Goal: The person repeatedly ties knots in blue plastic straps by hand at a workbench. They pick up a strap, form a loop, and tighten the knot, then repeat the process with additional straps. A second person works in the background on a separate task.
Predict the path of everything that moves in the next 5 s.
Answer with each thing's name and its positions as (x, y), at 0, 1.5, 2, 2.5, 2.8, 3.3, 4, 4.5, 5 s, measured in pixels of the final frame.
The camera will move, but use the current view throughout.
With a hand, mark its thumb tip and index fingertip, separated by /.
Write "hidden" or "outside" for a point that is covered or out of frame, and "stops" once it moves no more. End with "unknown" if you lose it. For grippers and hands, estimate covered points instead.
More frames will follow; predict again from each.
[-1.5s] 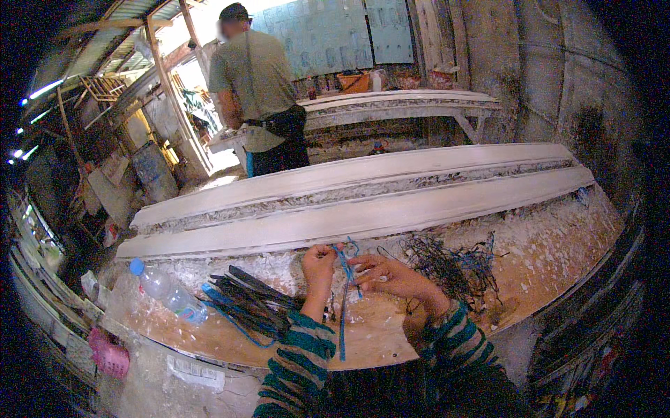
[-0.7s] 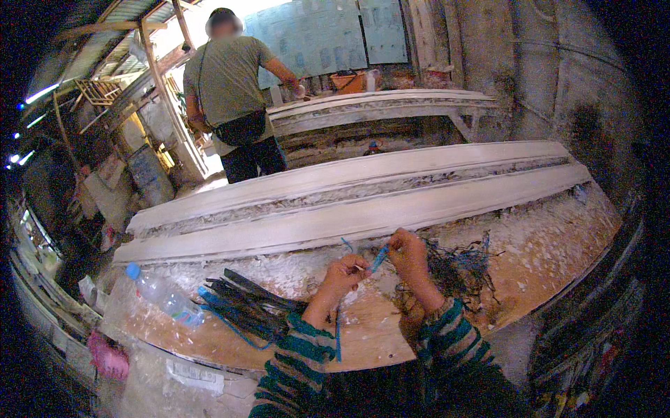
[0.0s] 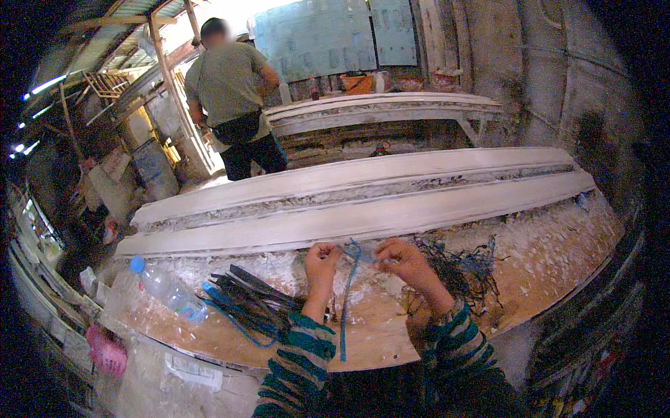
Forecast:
thin blue plastic strip: (359, 258) (371, 248) (362, 267) (396, 257) (383, 251) (346, 265) (372, 252) (393, 257) (362, 257)
left hand: (339, 249)/(336, 251) (351, 252)/(347, 257) (351, 257)/(352, 256) (392, 285)/(384, 285) (373, 263)/(362, 268) (335, 249)/(333, 253) (364, 261)/(363, 260) (391, 280)/(385, 283) (346, 248)/(342, 247)
right hand: (378, 270)/(376, 262) (391, 251)/(391, 247) (372, 284)/(372, 278) (398, 244)/(397, 236) (392, 245)/(394, 238) (360, 292)/(356, 287) (378, 262)/(384, 258) (395, 245)/(396, 241) (380, 266)/(379, 265)

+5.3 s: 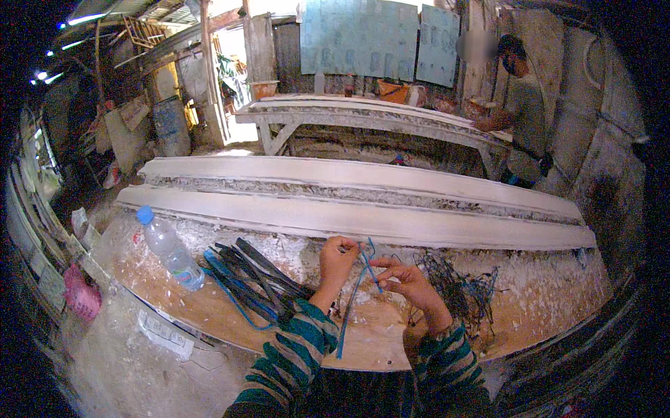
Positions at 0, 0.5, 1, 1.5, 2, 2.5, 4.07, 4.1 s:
thin blue plastic strip: (370, 271) (389, 257) (410, 267) (364, 256) (358, 260) (472, 238) hidden hidden
blue plastic strap: (351, 298) (351, 298) (351, 298) (351, 298) (351, 298) (352, 295) (390, 251) (391, 250)
left hand: (359, 246)/(353, 246) (378, 255)/(373, 254) (409, 292)/(405, 291) (349, 235)/(349, 239) (342, 234)/(342, 235) (368, 264)/(361, 261) (367, 250)/(370, 250) (366, 248)/(369, 249)
right hand: (382, 286)/(378, 283) (401, 261)/(409, 262) (411, 257)/(411, 249) (383, 273)/(386, 271) (371, 280)/(373, 280) (460, 242)/(461, 238) (407, 251)/(407, 259) (410, 248)/(410, 258)

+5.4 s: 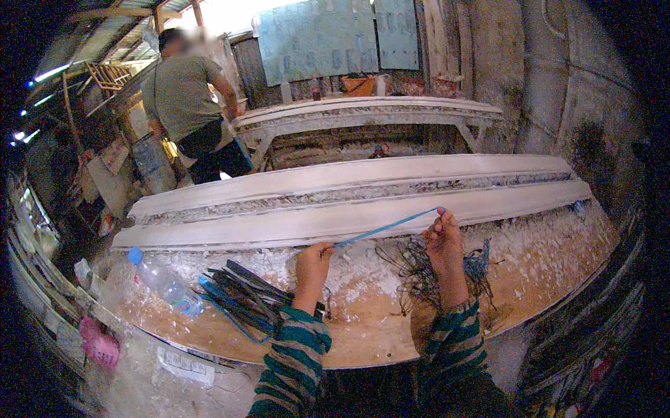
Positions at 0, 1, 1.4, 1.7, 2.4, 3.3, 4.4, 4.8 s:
blue plastic strap: (385, 227) (375, 231) (374, 233) (365, 235) (364, 230) (368, 232) (361, 232) (362, 231)
left hand: (331, 251)/(328, 247) (369, 260)/(367, 253) (369, 260)/(370, 257) (368, 259)/(369, 260) (366, 258)/(363, 256) (362, 255)/(360, 255) stops
right hand: (449, 215)/(439, 210) (376, 256)/(376, 254) (374, 256)/(376, 254) (372, 257)/(374, 255) (371, 258)/(370, 256) (368, 265)/(365, 261) (367, 268)/(364, 266) (366, 272)/(363, 264)

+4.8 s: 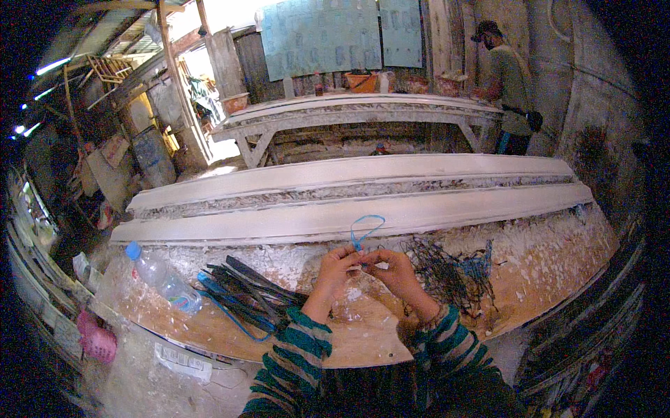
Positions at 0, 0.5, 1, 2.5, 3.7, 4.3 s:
blue plastic strap: (365, 229) (346, 230) (347, 228) (383, 229) (368, 234) (376, 233)
right hand: (368, 270)/(366, 262) (376, 253)/(379, 253) (373, 255)/(374, 255) (373, 260)/(369, 256) stops

